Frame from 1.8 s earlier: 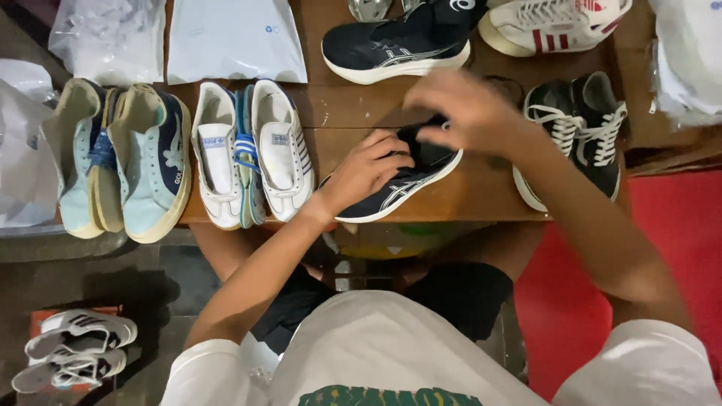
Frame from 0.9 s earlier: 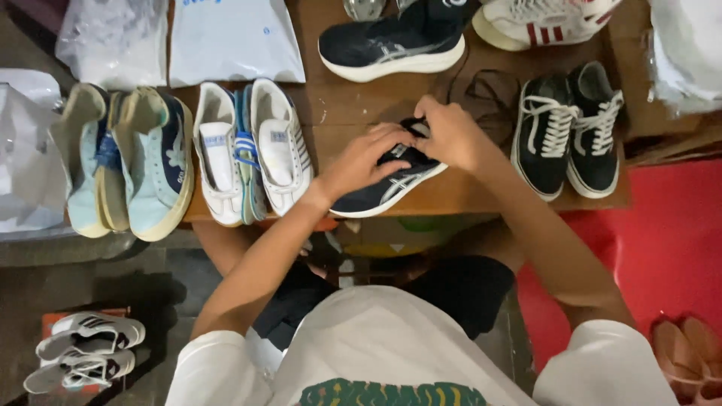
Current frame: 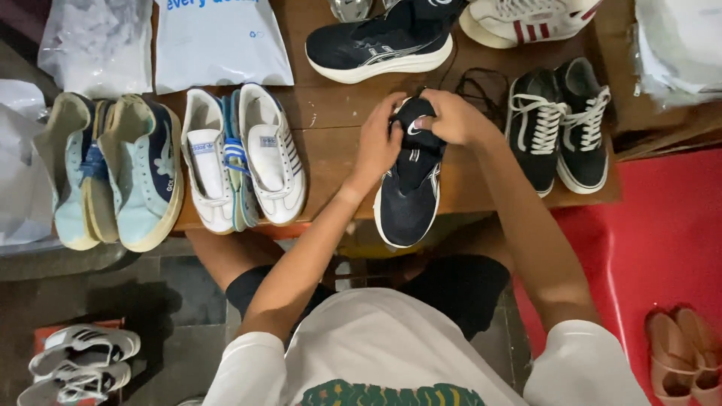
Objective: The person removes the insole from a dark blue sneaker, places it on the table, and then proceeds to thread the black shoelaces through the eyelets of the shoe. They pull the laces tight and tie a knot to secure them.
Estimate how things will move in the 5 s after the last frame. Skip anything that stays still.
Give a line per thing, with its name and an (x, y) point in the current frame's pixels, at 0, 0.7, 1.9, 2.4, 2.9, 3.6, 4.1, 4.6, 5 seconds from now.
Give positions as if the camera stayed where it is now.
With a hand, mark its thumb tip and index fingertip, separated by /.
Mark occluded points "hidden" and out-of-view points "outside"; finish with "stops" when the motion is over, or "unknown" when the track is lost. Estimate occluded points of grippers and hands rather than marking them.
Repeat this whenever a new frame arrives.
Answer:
left hand: (397, 123)/(405, 92) (403, 130)/(412, 113) (414, 118)/(424, 110) (413, 112)/(416, 93) (407, 105)/(413, 105) (403, 123)/(399, 118) (390, 146)/(396, 114) (393, 146)/(400, 117) (393, 143)/(404, 121)
right hand: (415, 120)/(418, 112) (434, 113)/(432, 104) (430, 114)/(433, 107) (424, 117)/(434, 102) (433, 109)/(434, 104) (421, 144)/(438, 118) (411, 147)/(410, 135) (422, 155)/(431, 157) (415, 169)/(418, 165)

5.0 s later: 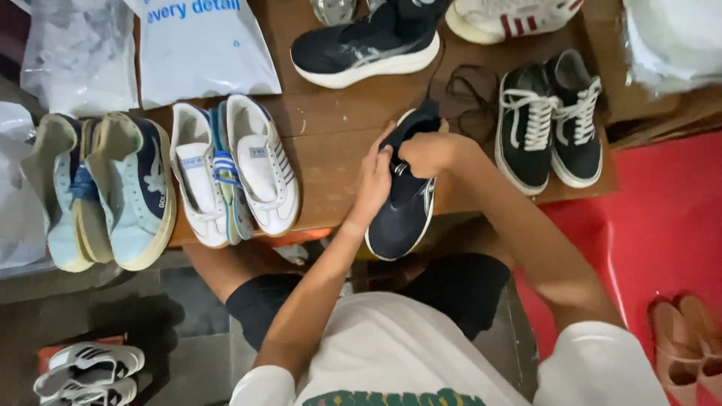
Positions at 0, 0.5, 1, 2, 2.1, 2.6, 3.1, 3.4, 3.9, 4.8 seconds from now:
dark blue sneaker with white sole: (405, 187) (384, 171) (381, 168) (379, 154) stops
black shoelace: (472, 95) (472, 95) (472, 95) (468, 132) (463, 140) (456, 141) (443, 150) (440, 146) (440, 157) (443, 152)
left hand: (384, 146)/(393, 123) (382, 153)/(349, 115) (390, 169)/(354, 113) (443, 155)/(438, 162) (430, 157)/(423, 166) (414, 169)/(421, 176) (307, 216)/(316, 213) (268, 225)/(278, 215) (342, 224)/(347, 214) (352, 190)/(349, 190)
right hand: (408, 170)/(411, 166) (377, 142)/(382, 147) (382, 112)/(376, 102) (465, 151)/(465, 149) (471, 150)/(468, 150) (426, 154)/(421, 159) (455, 159)/(454, 161) (440, 172)/(438, 175) (358, 222)/(356, 212) (379, 178)/(370, 174)

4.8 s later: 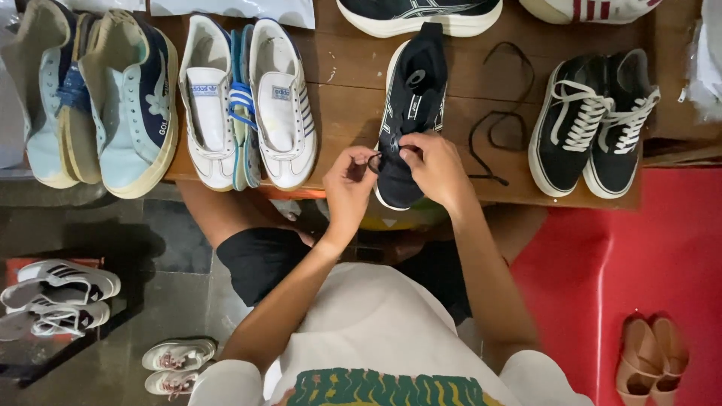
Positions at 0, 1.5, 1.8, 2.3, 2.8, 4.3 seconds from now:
left hand: (378, 157)/(376, 156) (392, 156)/(389, 163) (392, 157)/(391, 158) (384, 151)/(385, 150) (384, 155)/(381, 159) (380, 154)/(383, 150)

